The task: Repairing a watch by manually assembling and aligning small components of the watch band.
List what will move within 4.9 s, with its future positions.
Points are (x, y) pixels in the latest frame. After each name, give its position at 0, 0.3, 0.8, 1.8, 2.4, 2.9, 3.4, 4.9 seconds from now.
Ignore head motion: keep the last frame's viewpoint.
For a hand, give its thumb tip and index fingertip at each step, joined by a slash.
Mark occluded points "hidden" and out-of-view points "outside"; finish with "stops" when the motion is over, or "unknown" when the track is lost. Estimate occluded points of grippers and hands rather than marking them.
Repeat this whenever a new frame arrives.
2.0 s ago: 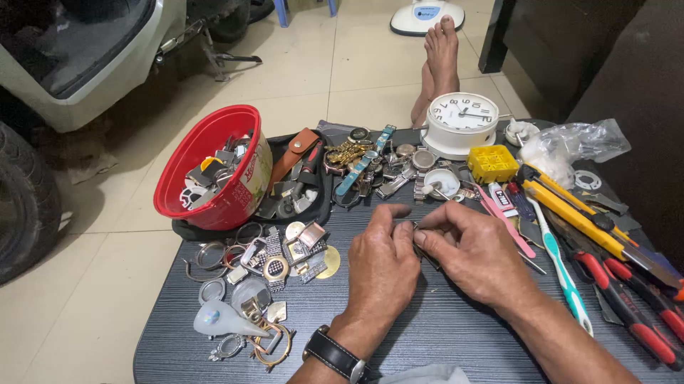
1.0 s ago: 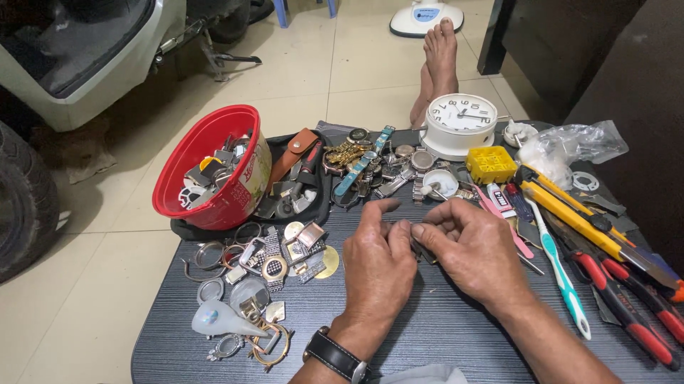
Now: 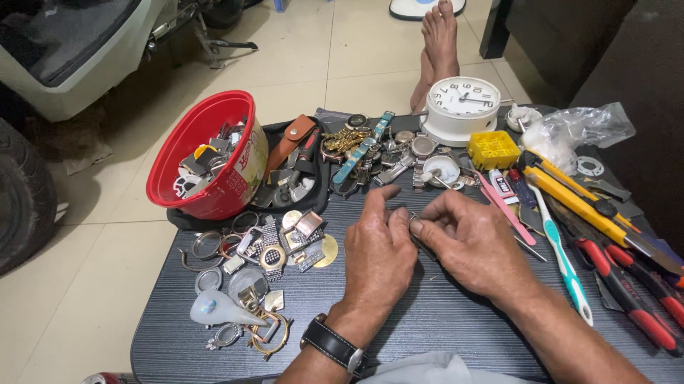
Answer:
left hand: (400, 216)/(396, 191) (399, 216)/(391, 186) (399, 213)/(395, 188) (396, 215)/(404, 200) (401, 213)/(409, 207) (401, 214)/(407, 206) (396, 213)/(404, 206) (395, 210)/(403, 202)
right hand: (419, 232)/(425, 230) (419, 229)/(424, 229) (419, 224)/(423, 218) (423, 211)/(433, 204) (421, 217)/(427, 204) (420, 223)/(424, 212) (427, 214)/(434, 205) (419, 224)/(420, 211)

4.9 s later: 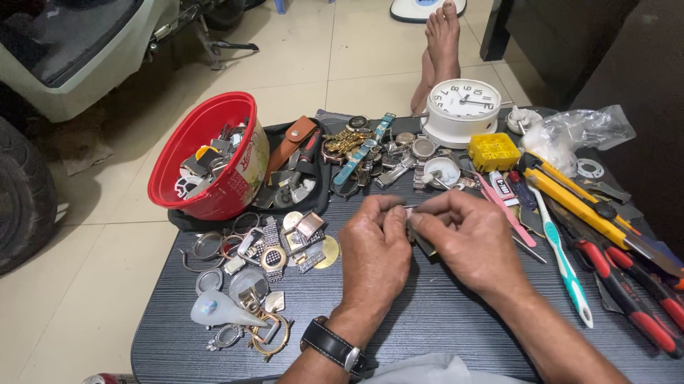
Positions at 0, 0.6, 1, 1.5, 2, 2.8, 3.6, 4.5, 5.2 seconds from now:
folded dark sandpaper with yellow backing: (424, 239) (423, 242) (422, 235) (424, 232) (432, 221) (430, 225) (425, 221) stops
right hand: (418, 224)/(419, 212) (417, 228)/(418, 217) (419, 221)/(421, 211) (416, 213)/(418, 205) (428, 211)/(434, 197) (424, 209)/(438, 199) (426, 207)/(432, 196) (419, 215)/(420, 207) (427, 211)/(429, 193)

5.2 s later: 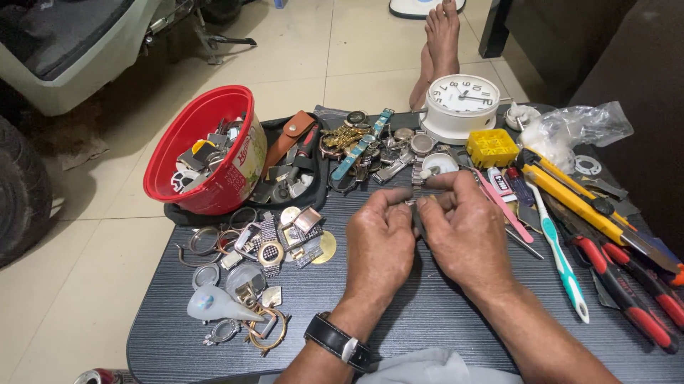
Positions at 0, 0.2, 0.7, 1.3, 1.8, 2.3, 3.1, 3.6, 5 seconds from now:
folded dark sandpaper with yellow backing: (419, 219) (420, 210) (426, 198) (428, 197) (425, 208) (424, 205) (438, 194) (432, 205) (433, 207)
left hand: (398, 211)/(408, 196) (399, 208)/(410, 195) (400, 209)/(412, 192) (403, 210)/(415, 193) (393, 206)/(400, 191) (401, 206)/(412, 191) (410, 209)/(407, 188) (401, 205)/(404, 189) (399, 205)/(395, 181)
right hand: (425, 205)/(428, 187) (424, 205)/(427, 188) (421, 206)/(426, 184) (428, 202)/(436, 175) (412, 217)/(424, 189) (418, 210)/(421, 196) (426, 199)/(432, 195) (418, 216)/(422, 179) (416, 208)/(423, 190)

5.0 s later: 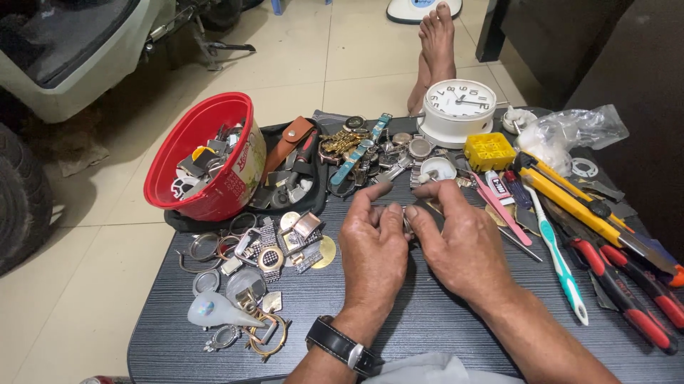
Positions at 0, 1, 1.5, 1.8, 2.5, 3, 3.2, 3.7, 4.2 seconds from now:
small silver rectangular watch part: (406, 220) (410, 213) (413, 210) (407, 215) (406, 206) (411, 202) (413, 209) (401, 203) (404, 206)
folded dark sandpaper with yellow backing: (431, 213) (435, 216) (431, 222) (429, 220) (429, 242) (436, 228) (435, 221) (421, 206) (423, 216)
left hand: (397, 211)/(393, 188) (398, 213)/(380, 177) (395, 213)/(373, 180) (392, 211)/(379, 185) (396, 209)/(394, 189) (405, 205)/(405, 214) (418, 218)/(404, 195) (401, 211)/(400, 195) (391, 204)/(399, 196)
right hand: (414, 214)/(421, 196) (416, 210)/(430, 210) (415, 221)/(429, 196) (422, 209)/(431, 193) (421, 219)/(426, 199) (436, 203)/(441, 189) (432, 203)/(449, 178) (418, 210)/(428, 197) (429, 208)/(432, 206)

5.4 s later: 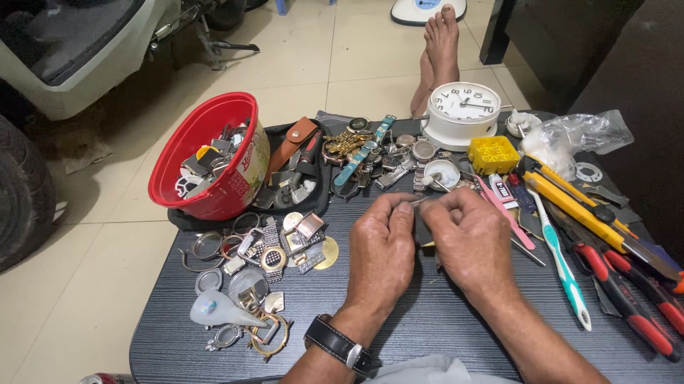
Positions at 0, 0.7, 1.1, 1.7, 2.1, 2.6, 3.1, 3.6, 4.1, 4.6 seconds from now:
left hand: (400, 207)/(418, 202) (402, 210)/(420, 205) (403, 208)/(421, 204) (406, 215)/(413, 194) (408, 208)/(412, 190) (413, 214)/(425, 201) (409, 212)/(419, 202) (406, 213)/(418, 200) (407, 211)/(419, 198) (401, 209)/(406, 196)
right hand: (429, 210)/(429, 220) (431, 212)/(429, 219) (439, 205)/(437, 213) (425, 210)/(433, 204) (428, 209)/(434, 204) (437, 215)/(441, 196) (429, 218)/(437, 202) (427, 214)/(439, 198) (424, 215)/(432, 208) (440, 203)/(454, 193)

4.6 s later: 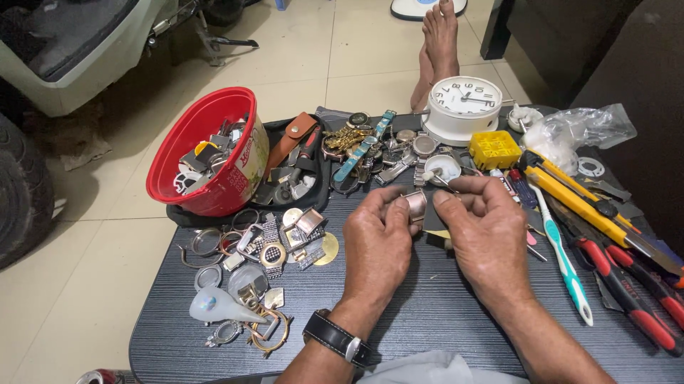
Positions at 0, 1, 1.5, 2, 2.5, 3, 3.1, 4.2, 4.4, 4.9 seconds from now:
folded dark sandpaper with yellow backing: (437, 220) (441, 208) (443, 208) (444, 206) (442, 207) (442, 206) (443, 209) (440, 208) stops
left hand: (401, 203)/(405, 191) (408, 208)/(417, 192) (408, 209)/(419, 192) (410, 209)/(420, 195) (409, 210)/(418, 197) (408, 208)/(417, 196) (407, 209)/(416, 195) (408, 210)/(418, 198) stops
right hand: (440, 197)/(454, 187) (430, 207)/(445, 192) (431, 210)/(445, 192) (433, 210)/(445, 193) (429, 210)/(439, 194) (433, 205)/(442, 190) (430, 208)/(439, 194) stops

